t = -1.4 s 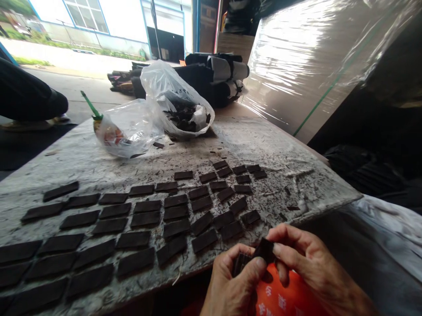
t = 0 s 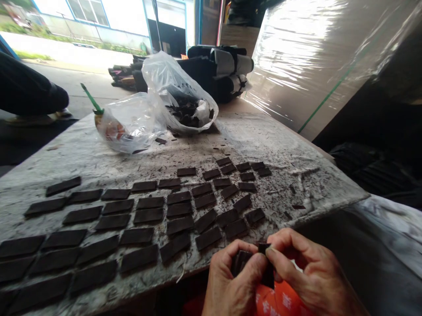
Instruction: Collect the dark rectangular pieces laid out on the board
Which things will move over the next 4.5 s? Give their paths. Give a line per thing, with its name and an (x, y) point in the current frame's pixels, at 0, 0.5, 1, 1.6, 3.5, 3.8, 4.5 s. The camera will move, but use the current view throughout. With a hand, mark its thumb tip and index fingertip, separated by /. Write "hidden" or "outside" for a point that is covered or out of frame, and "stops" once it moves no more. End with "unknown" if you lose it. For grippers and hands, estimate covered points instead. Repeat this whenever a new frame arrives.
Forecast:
stack of dark rectangular pieces: (253, 262) (250, 260) (250, 261) (254, 274) hidden (241, 263) (245, 257)
dark rectangular piece: (255, 216) (255, 216) (255, 216) (254, 217) (255, 202) (261, 205) (277, 253)
left hand: (270, 253)/(262, 260) (265, 249)/(255, 257) (264, 251)/(256, 259) (249, 239)/(265, 252) unknown
right hand: (265, 249)/(270, 261) (259, 245)/(268, 255) (258, 244)/(266, 255) (266, 221)/(254, 215) (258, 203)/(256, 203) (261, 211)/(265, 210) (277, 262)/(285, 265)

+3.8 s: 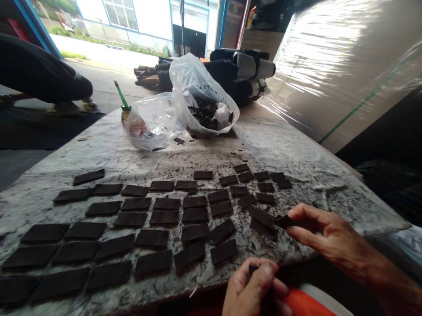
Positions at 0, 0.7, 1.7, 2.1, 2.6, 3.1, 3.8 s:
stack of dark rectangular pieces: (264, 288) (268, 281) (273, 281) (270, 279) (269, 277) (267, 273) (264, 272)
dark rectangular piece: (284, 221) (312, 287) (285, 255) (288, 256) (286, 255) hidden hidden
left hand: (273, 260)/(275, 272) (272, 259)/(269, 273) (279, 268)/(269, 271) (273, 260)/(264, 261) (272, 263)/(269, 264) (271, 263)/(267, 258) (265, 258)/(259, 257)
right hand: (285, 229)/(289, 227) (312, 297)/(318, 301) (286, 267)/(286, 275) (287, 265)/(288, 270) (289, 265)/(285, 264) (282, 264)/(271, 258) (276, 284)/(265, 252)

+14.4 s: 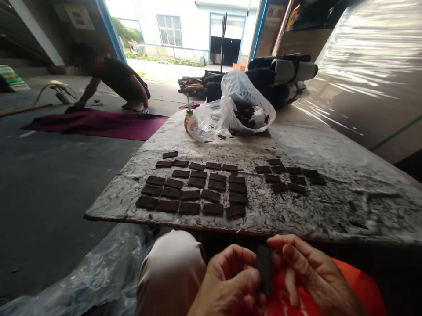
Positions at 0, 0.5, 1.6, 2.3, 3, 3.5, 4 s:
dark rectangular piece: (264, 267) (266, 258) (259, 238) (255, 239) (252, 236) (252, 236) (257, 225)
left hand: (269, 277)/(257, 267) (269, 265)/(262, 261) (254, 247)/(259, 249) (242, 245)/(240, 224) (253, 243)/(256, 250) (251, 239)/(251, 249) (258, 226)/(257, 236)
right hand: (282, 243)/(267, 248) (267, 249)/(263, 246) (270, 243)/(268, 232) (279, 252)/(272, 247) (267, 240)/(260, 229) (267, 250)/(259, 239) (268, 239)/(263, 238)

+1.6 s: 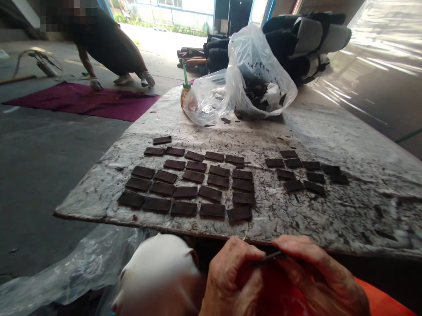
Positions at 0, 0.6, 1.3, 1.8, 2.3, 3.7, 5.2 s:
dark rectangular piece: (270, 256) (266, 261) (261, 253) (260, 251) (269, 242) (271, 224) (274, 219)
left hand: (263, 268)/(269, 271) (247, 261)/(246, 239) (262, 262)/(265, 270) (259, 256)/(258, 267) (272, 245)/(267, 253) (264, 243)/(269, 236) (257, 227)/(264, 225)
right hand: (284, 265)/(285, 253) (302, 288)/(293, 280) (282, 264)/(275, 248) (279, 270)/(270, 256) (285, 266)/(278, 261) (284, 239)/(273, 220) (301, 248)/(286, 223)

